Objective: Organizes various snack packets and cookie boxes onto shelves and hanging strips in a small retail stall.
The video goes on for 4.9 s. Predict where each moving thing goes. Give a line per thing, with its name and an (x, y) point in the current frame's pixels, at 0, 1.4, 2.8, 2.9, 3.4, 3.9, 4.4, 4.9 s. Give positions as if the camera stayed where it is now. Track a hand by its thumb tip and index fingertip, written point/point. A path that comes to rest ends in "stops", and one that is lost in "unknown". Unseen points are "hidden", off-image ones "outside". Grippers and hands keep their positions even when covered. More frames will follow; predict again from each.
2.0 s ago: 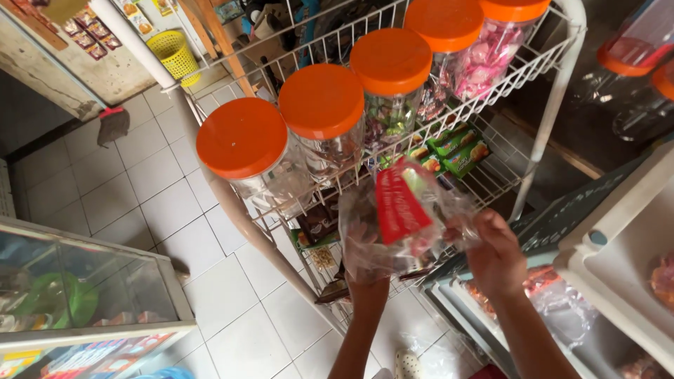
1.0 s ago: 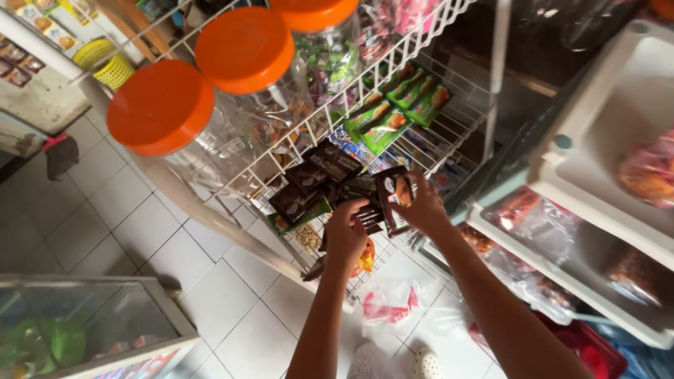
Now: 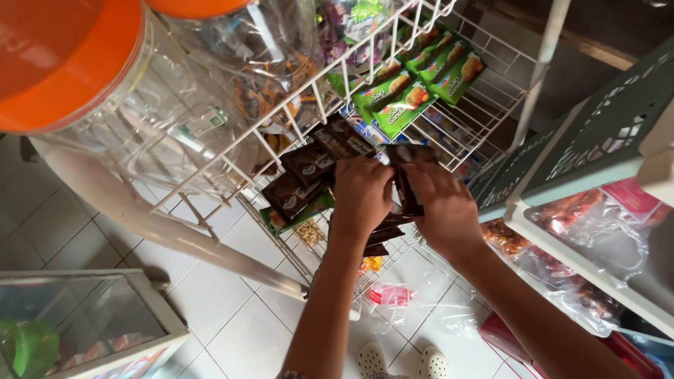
bunch of brown Wafello packets: (411, 177) (363, 165) (358, 213) (358, 214) (350, 199) (322, 221) (325, 228) (324, 240)
left hand: (388, 181)/(389, 178) (369, 173)/(334, 148) (358, 194)/(358, 194) (358, 192)/(359, 193) (335, 185)/(352, 186) (303, 198)/(364, 199) (314, 197)/(356, 212) (339, 204)/(353, 223)
right hand: (412, 207)/(415, 162) (381, 140)/(410, 123) (389, 179)/(388, 170) (389, 179)/(388, 174) (415, 166)/(415, 164) (397, 158)/(403, 153) (372, 189)/(359, 168) (370, 184)/(364, 170)

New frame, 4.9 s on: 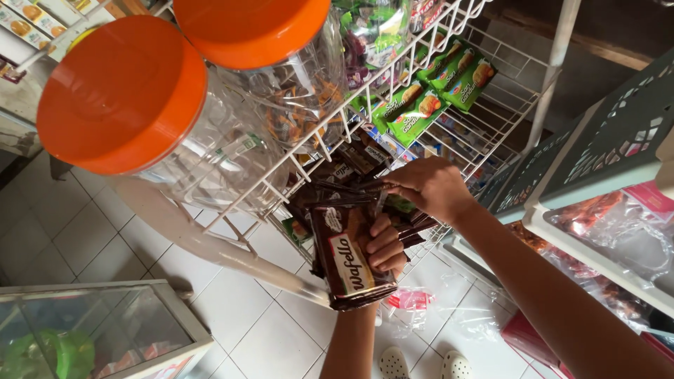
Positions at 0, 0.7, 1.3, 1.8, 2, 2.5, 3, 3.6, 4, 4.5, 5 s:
bunch of brown Wafello packets: (350, 251) (373, 189) (384, 205) (428, 177) (442, 205) (473, 221) (449, 178) (559, 250) (626, 286) outside outside
left hand: (360, 213)/(376, 232) (345, 175)/(338, 187) (369, 194)/(370, 187) (391, 167)/(323, 155) (436, 181)/(417, 175) (423, 177)/(428, 199) (407, 167)/(405, 185) (515, 202)/(499, 222) (584, 230)/(540, 260) (644, 284)/(585, 300) outside/(630, 323)
right hand: (390, 193)/(384, 180) (388, 130)/(385, 120) (466, 121)/(442, 110) (450, 158)/(438, 143) (457, 183)/(448, 169) (531, 233)/(531, 241) outside outside outside outside outside

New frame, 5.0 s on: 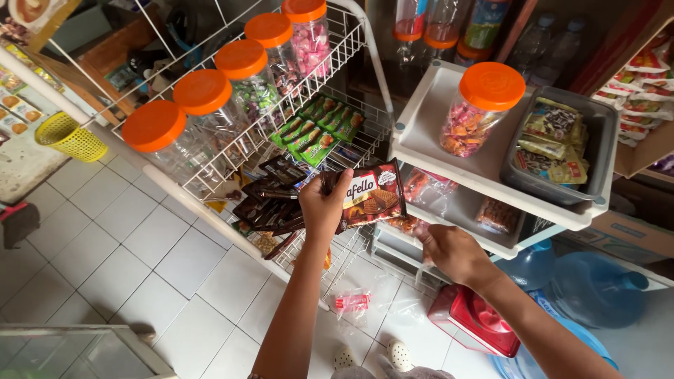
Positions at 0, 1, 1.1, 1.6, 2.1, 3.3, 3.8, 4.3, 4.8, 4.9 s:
bunch of brown Wafello packets: (369, 195) (330, 199) (323, 186) (277, 141) hidden hidden hidden (275, 155) (272, 164) (270, 164)
brown Wafello packet: (284, 171) (284, 171) (284, 171) (284, 171) (277, 183) (275, 187) (269, 182) hidden hidden hidden
left hand: (348, 172)/(347, 184) (309, 192)/(319, 195) (299, 194)/(306, 191) (273, 181)/(259, 175) (255, 178)/(249, 174) (277, 194)/(258, 193) (264, 191)/(258, 187) (255, 176)/(245, 169) (265, 185)/(254, 193) (260, 182)/(245, 188)
right hand: (419, 233)/(427, 253) (342, 196)/(332, 180) (332, 182)/(326, 172) (282, 142)/(283, 136) (269, 161)/(270, 150) (279, 150)/(276, 146) (271, 157)/(271, 158) (276, 137)/(275, 136) (279, 158)/(281, 146) (279, 162)/(279, 148)

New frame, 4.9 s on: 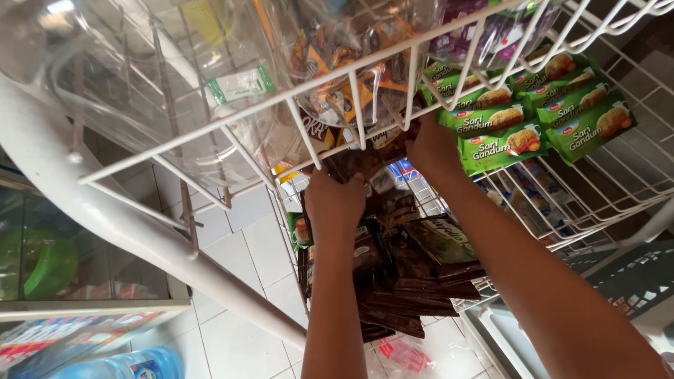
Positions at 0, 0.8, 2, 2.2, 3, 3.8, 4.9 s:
bunch of brown Wafello packets: (390, 139) (414, 105) stops
brown Wafello packet: hidden (379, 136) (401, 127) stops
brown Wafello packet: (321, 208) (348, 199) (422, 156) (419, 165) (426, 169) (429, 175) (427, 175)
green Sari Gandum packet: (298, 230) (298, 230) (298, 230) (298, 230) (372, 168) (526, 155) (560, 156)
left hand: (359, 175)/(329, 171) (350, 204)/(342, 178) (385, 197)/(383, 180) (396, 208)/(375, 193) (349, 185)/(342, 169) (411, 228)/(411, 221) (433, 240)/(380, 214)
right hand: (406, 143)/(418, 119) (394, 160)/(395, 161) (447, 160)/(445, 153) (445, 172)/(494, 150) (428, 220)/(446, 193) (522, 160)/(567, 163) (433, 182)/(413, 144)

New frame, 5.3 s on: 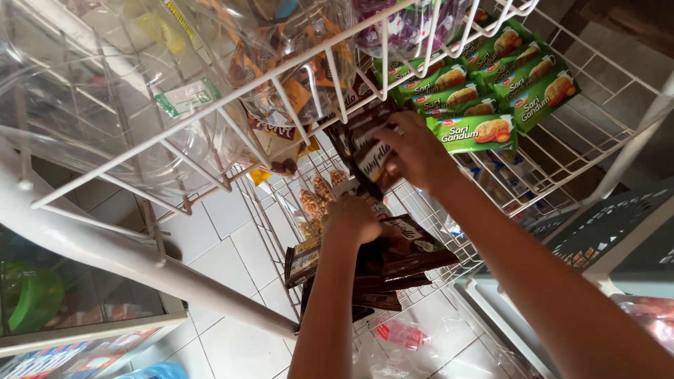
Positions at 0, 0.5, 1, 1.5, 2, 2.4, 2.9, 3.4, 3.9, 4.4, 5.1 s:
brown Wafello packet: (379, 158) (391, 151) stops
brown Wafello packet: (416, 244) (416, 244) (415, 168) (398, 172) (409, 178) stops
brown Wafello packet: (303, 261) (303, 261) (298, 238) (325, 207) (392, 169) (457, 148) (423, 182) hidden hidden hidden hidden
brown Wafello packet: hidden hidden (394, 256) (394, 256) (394, 256) (394, 256) (399, 257) (416, 203) (428, 189) hidden hidden
brown Wafello packet: hidden hidden hidden hidden hidden hidden hidden (368, 274) (375, 276) (415, 179) (427, 201)
brown Wafello packet: hidden hidden (352, 311) (352, 311) (352, 311) (352, 311) (352, 311) (352, 311) (352, 311) (352, 311) (343, 284)
left hand: (402, 233)/(356, 208) (402, 240)/(372, 223) (353, 208)/(355, 199) (355, 233)/(315, 193) (382, 178)/(383, 153) (386, 199)/(408, 181) (390, 235)/(357, 220) (380, 195)/(368, 182) (403, 269)/(343, 230) (397, 189)/(379, 173) (327, 258)/(319, 242)
right hand: (391, 169)/(374, 135) (402, 207)/(421, 209) (430, 158)/(418, 134) (403, 156)/(395, 132) (412, 215)/(395, 142) (477, 137)/(477, 110) (412, 175)/(397, 160) (422, 185)/(429, 147) (425, 189)/(406, 168) (467, 130)/(422, 149) (435, 191)/(422, 168)

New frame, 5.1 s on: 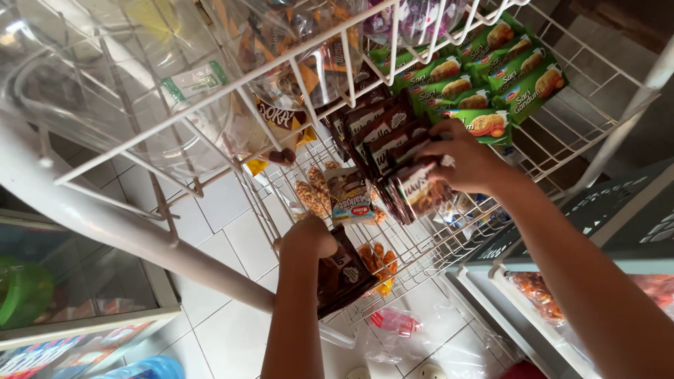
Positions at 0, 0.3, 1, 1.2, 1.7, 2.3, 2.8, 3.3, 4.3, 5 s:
brown Wafello packet: (342, 272) (355, 257) (431, 196) (446, 220) (426, 207) stops
yellow Wafello packet: hidden hidden hidden hidden hidden (293, 114) (300, 99) (448, 204) (438, 218) (440, 212)
brown and yellow Aoka bread packet: (274, 128) (274, 128) (274, 128) (274, 128) (277, 141) (275, 171) (277, 175) (281, 176) (281, 176) (269, 176)
left hand: (324, 247)/(316, 232) (343, 229)/(325, 214) (405, 213)/(395, 203) (418, 226)/(389, 217) (264, 143)/(254, 157) (288, 197)/(285, 192) (300, 198)/(297, 190) (434, 219)/(422, 191) (341, 181)/(344, 163) (302, 188)/(286, 170)
right hand: (430, 180)/(418, 157) (427, 193)/(410, 151) (445, 144)/(434, 134) (434, 151)/(431, 132) (312, 137)/(320, 140) (300, 128)/(313, 129) (346, 82)/(360, 42) (482, 186)/(481, 165) (460, 195)/(456, 150) (341, 236)/(343, 230)

